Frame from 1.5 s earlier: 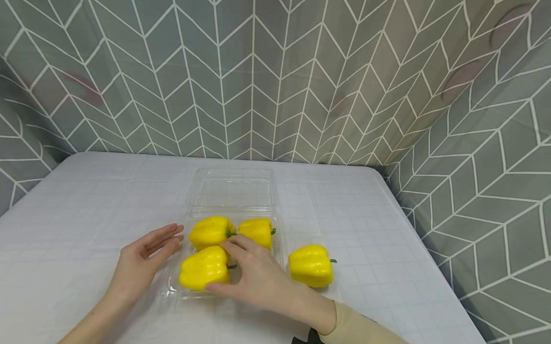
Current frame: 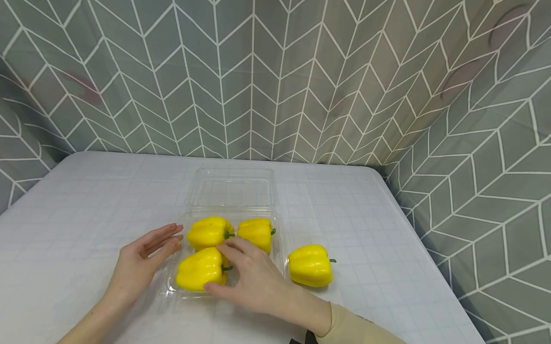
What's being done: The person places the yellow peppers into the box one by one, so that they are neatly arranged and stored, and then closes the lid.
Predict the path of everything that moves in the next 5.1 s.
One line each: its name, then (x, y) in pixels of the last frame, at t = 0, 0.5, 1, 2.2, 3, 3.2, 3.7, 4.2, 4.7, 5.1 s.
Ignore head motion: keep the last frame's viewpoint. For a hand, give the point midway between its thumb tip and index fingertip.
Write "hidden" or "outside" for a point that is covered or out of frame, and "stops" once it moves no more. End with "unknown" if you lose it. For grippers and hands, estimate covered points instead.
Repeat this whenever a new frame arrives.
right hand: (207, 268) (209, 268) (218, 265) (267, 265) (301, 259) (308, 259) (312, 259) stops

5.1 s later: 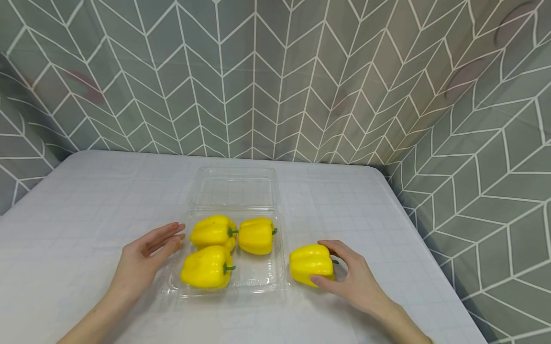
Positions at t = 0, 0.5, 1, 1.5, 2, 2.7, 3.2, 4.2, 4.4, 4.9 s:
yellow bell pepper: (312, 265) (312, 264) (313, 263) (315, 260) (317, 250) (305, 243) (294, 240) (265, 252) (262, 254) (257, 260)
right hand: (312, 262) (313, 261) (314, 261) (316, 257) (320, 248) (307, 241) (295, 238) (266, 250) (262, 254) (256, 261)

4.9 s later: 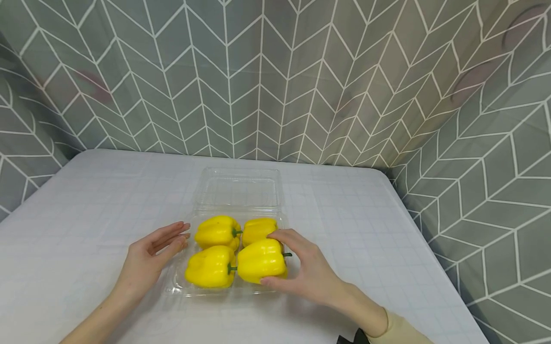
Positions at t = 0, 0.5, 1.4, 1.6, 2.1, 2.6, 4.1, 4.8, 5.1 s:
yellow bell pepper: (211, 268) (211, 268) (211, 268) (211, 268) (211, 268) (211, 268) (224, 264) (230, 261) (230, 261)
yellow bell pepper: (262, 261) (261, 262) (259, 266) (259, 266) (259, 267) (260, 268) (274, 264) (279, 262) (279, 262)
clear plastic clamshell box: (238, 237) (238, 237) (238, 237) (238, 237) (238, 237) (238, 237) (249, 235) (255, 232) (255, 232)
left hand: (179, 232) (180, 232) (180, 232) (179, 232) (180, 232) (180, 232) (197, 229) (203, 222) (206, 216)
right hand: (260, 262) (263, 259) (258, 268) (257, 270) (260, 268) (261, 270) (277, 262) (286, 249) (294, 228)

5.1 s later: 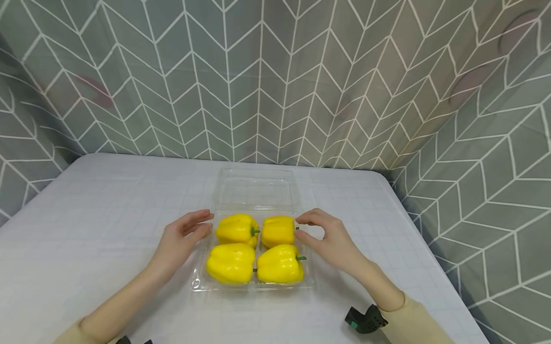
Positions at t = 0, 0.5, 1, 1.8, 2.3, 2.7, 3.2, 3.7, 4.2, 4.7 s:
clear plastic clamshell box: (256, 235) (256, 235) (256, 235) (256, 235) (256, 234) (256, 233) (256, 229) (256, 224) stops
left hand: (206, 219) (209, 210) stops
right hand: (294, 230) (297, 216) stops

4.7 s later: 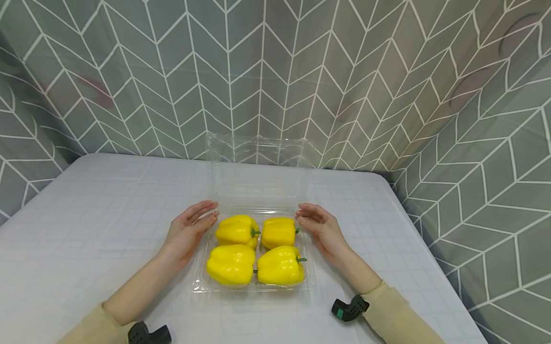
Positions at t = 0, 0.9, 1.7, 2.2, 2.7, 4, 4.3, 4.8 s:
yellow bell pepper: (231, 265) (231, 265) (231, 265) (231, 265) (231, 265) (231, 265) (234, 268) (238, 251)
yellow bell pepper: (280, 267) (280, 267) (280, 267) (280, 267) (280, 267) (280, 267) (283, 267) (284, 250)
clear plastic clamshell box: (257, 223) (256, 244) (257, 247) (257, 249) (256, 251) (257, 252) (258, 252) (260, 235)
left hand: (210, 210) (208, 213) (202, 212) (204, 213) (200, 223) (199, 251) (199, 252) (205, 237)
right hand: (299, 214) (300, 215) (305, 215) (305, 215) (307, 222) (310, 249) (311, 253) (309, 239)

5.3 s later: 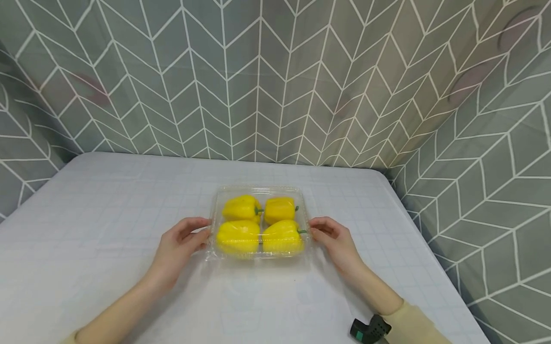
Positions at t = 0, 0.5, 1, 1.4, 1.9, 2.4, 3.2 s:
left hand: (206, 228) (206, 239) stops
right hand: (308, 229) (310, 241) (310, 246) (310, 244) (309, 244) (312, 247) (310, 241)

